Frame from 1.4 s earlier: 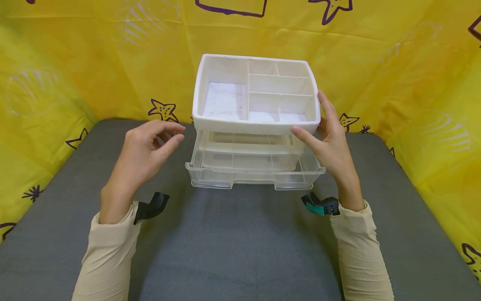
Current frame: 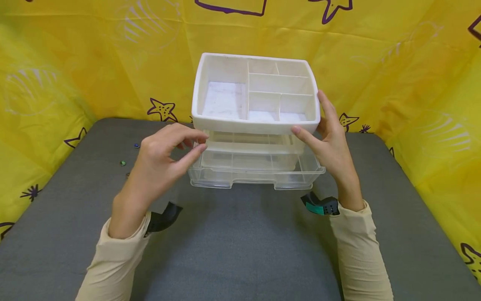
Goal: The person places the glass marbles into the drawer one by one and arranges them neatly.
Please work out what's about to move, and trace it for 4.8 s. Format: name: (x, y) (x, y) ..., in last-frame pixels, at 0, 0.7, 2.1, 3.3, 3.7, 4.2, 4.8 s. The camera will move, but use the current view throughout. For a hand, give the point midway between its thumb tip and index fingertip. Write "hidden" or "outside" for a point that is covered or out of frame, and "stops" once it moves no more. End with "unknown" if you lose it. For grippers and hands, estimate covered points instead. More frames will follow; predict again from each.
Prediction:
amber glass marble: (201, 140) (216, 148) (235, 149) (241, 156) (242, 158) (242, 160) (262, 169)
left hand: (201, 144) (215, 151) (234, 152) (239, 162) (240, 163) (239, 163) (238, 154)

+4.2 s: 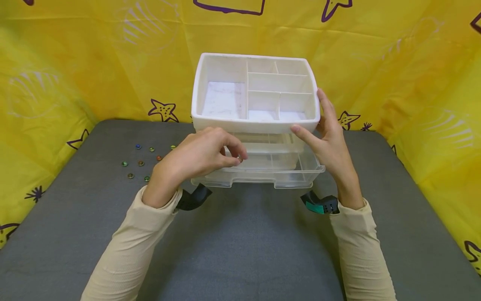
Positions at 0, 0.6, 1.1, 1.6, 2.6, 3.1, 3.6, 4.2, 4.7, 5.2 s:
amber glass marble: (240, 160) (260, 168) (260, 168) hidden hidden hidden hidden hidden hidden hidden
left hand: (239, 162) (237, 154) (228, 143) (208, 139) (178, 146) (172, 149) (166, 151) (162, 156) (159, 159) (156, 162)

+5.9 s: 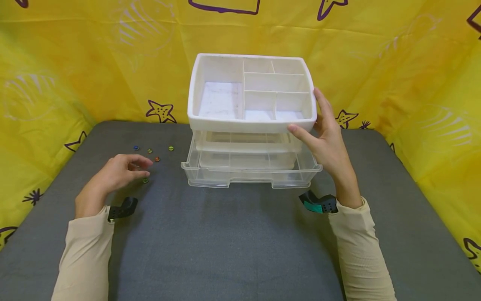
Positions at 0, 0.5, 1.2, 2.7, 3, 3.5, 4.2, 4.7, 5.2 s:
green glass marble: (146, 181) (146, 180) (146, 178) (153, 161) (154, 157) (156, 153) (159, 148) (161, 145) (163, 145)
left hand: (146, 171) (144, 179) (144, 182) (152, 163) (153, 160) (154, 156) (158, 151) (160, 148) (162, 148)

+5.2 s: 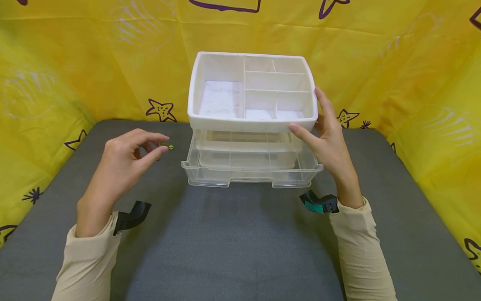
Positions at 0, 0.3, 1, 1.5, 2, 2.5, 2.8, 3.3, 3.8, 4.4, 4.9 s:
green glass marble: (163, 144) (167, 143) (176, 141) (188, 133) (212, 138) (228, 144) (233, 148) (234, 154) (236, 158) (235, 161) (253, 168)
left hand: (162, 147) (166, 146) (176, 145) (187, 136) (213, 142) (229, 146) (234, 151) (234, 158) (234, 163) (232, 166) (235, 158)

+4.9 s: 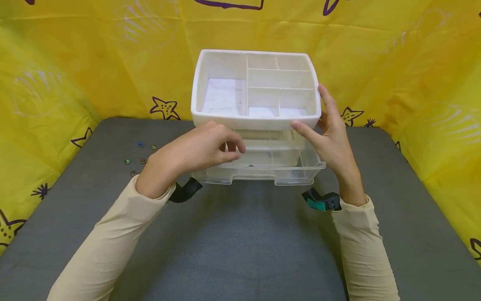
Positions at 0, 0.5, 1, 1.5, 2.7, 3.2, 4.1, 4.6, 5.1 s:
left hand: (237, 155) (230, 142) (206, 133) (195, 135) (167, 151) (157, 159) (140, 169) (135, 172) (134, 175)

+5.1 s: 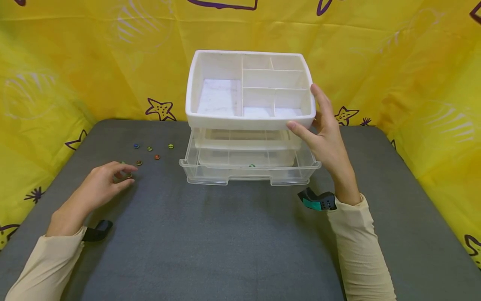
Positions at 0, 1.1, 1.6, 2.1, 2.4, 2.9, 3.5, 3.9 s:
brown glass marble: (129, 176) (128, 178) (132, 179) (134, 173) (136, 171) (142, 166) (149, 158) (154, 152)
left hand: (129, 177) (125, 180) (130, 182) (132, 177) (136, 175) (141, 171) (149, 164) (154, 156)

